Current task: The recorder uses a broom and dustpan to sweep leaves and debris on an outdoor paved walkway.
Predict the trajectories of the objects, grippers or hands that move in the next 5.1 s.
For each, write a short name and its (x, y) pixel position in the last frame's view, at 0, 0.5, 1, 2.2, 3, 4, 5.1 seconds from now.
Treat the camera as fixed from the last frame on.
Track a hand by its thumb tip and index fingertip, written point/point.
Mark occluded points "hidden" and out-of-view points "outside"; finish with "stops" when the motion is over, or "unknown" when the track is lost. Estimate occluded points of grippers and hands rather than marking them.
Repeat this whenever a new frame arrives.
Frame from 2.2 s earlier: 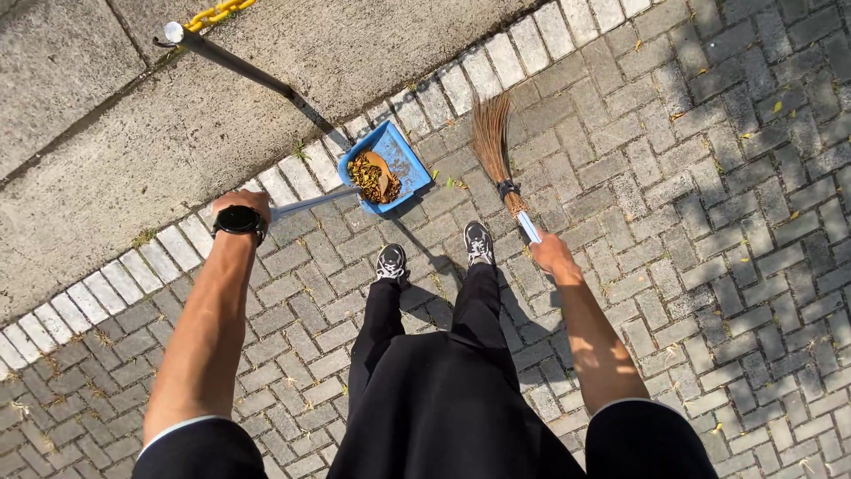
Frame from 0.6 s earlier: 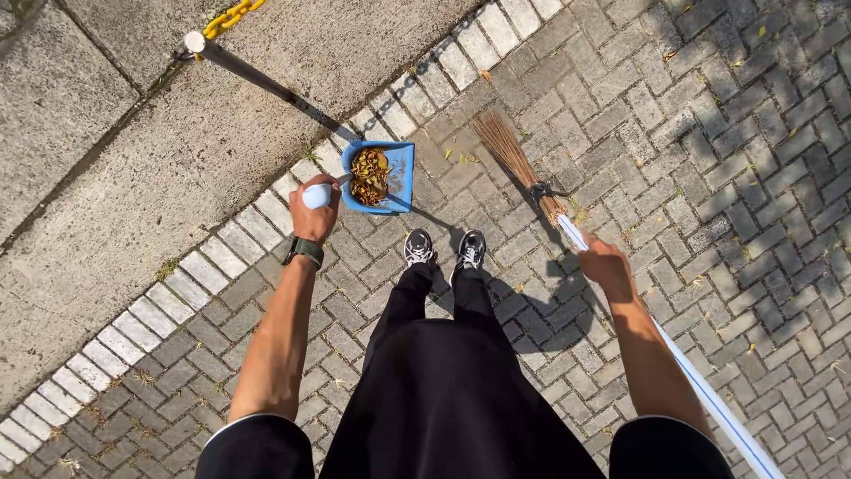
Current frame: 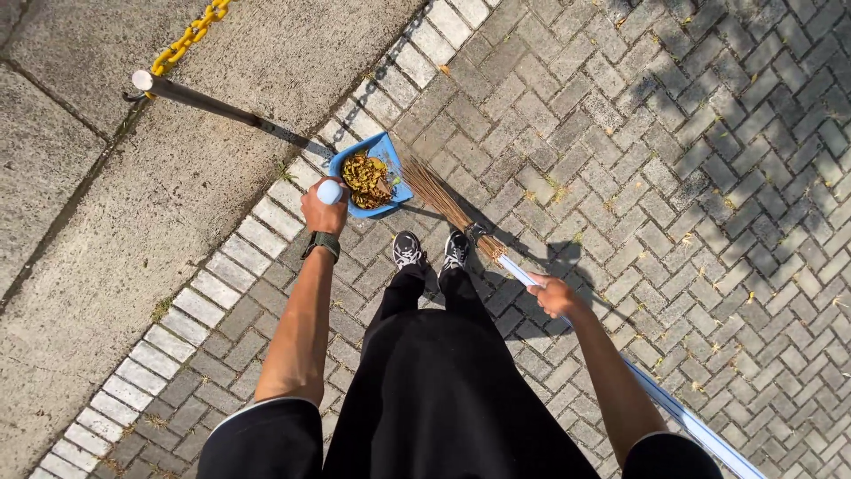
stick broom with pale blue handle: (491, 247) (476, 235) (546, 195) (585, 123) (536, 111) (681, 82) outside
blue long-handled dustpan: (370, 177) (367, 175) (392, 149) outside (425, 40) outside outside
left hand: (341, 184)/(339, 180) (336, 188)/(333, 187) (338, 157)/(336, 158) outside (366, 46)/(364, 48) outside outside
right hand: (530, 290)/(526, 273) (505, 269)/(508, 253) (572, 242)/(569, 233) (598, 172)/(602, 159) (554, 146)/(556, 133) (667, 129)/(668, 122) (694, 17)/(694, 18)

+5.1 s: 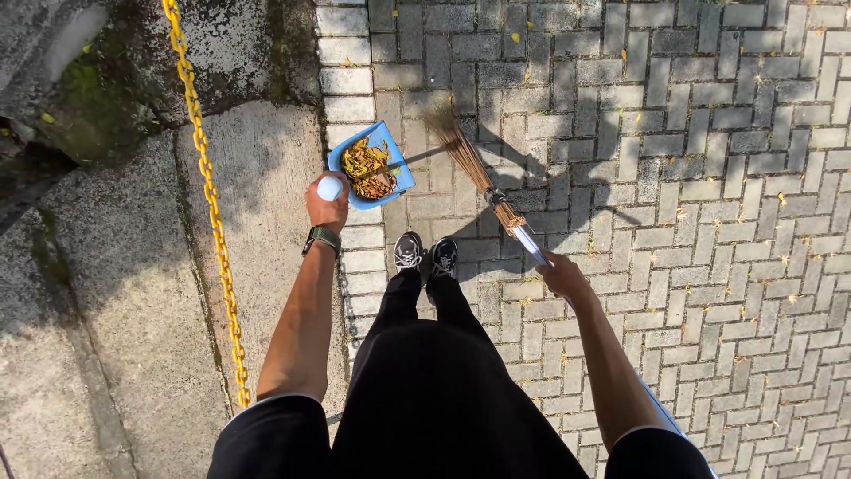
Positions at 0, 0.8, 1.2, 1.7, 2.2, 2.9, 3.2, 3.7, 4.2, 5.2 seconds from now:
stick broom with pale blue handle: (509, 218) (518, 200) (472, 185) (525, 120) (476, 140) (450, 98) (470, 70) (405, 70) (446, 55) (626, 45)
blue long-handled dustpan: (370, 168) (375, 160) (375, 132) (365, 122) (360, 108) (314, 74) (301, 72) (274, 65) (278, 69) outside
left hand: (346, 181)/(343, 178) (322, 168)/(320, 167) (350, 143)/(345, 145) (318, 143)/(317, 145) (300, 133)/(301, 135) (288, 100)/(286, 109) (276, 92)/(277, 103) (233, 104)/(234, 115) (235, 101)/(237, 108) outside
right hand: (539, 269)/(539, 248) (542, 246)/(544, 228) (499, 218)/(498, 209) (560, 170)/(548, 150) (530, 159)/(514, 143) (493, 118)/(484, 107) (531, 95)/(521, 78) (453, 88)/(443, 86) (510, 82)/(499, 64) (638, 95)/(635, 85)

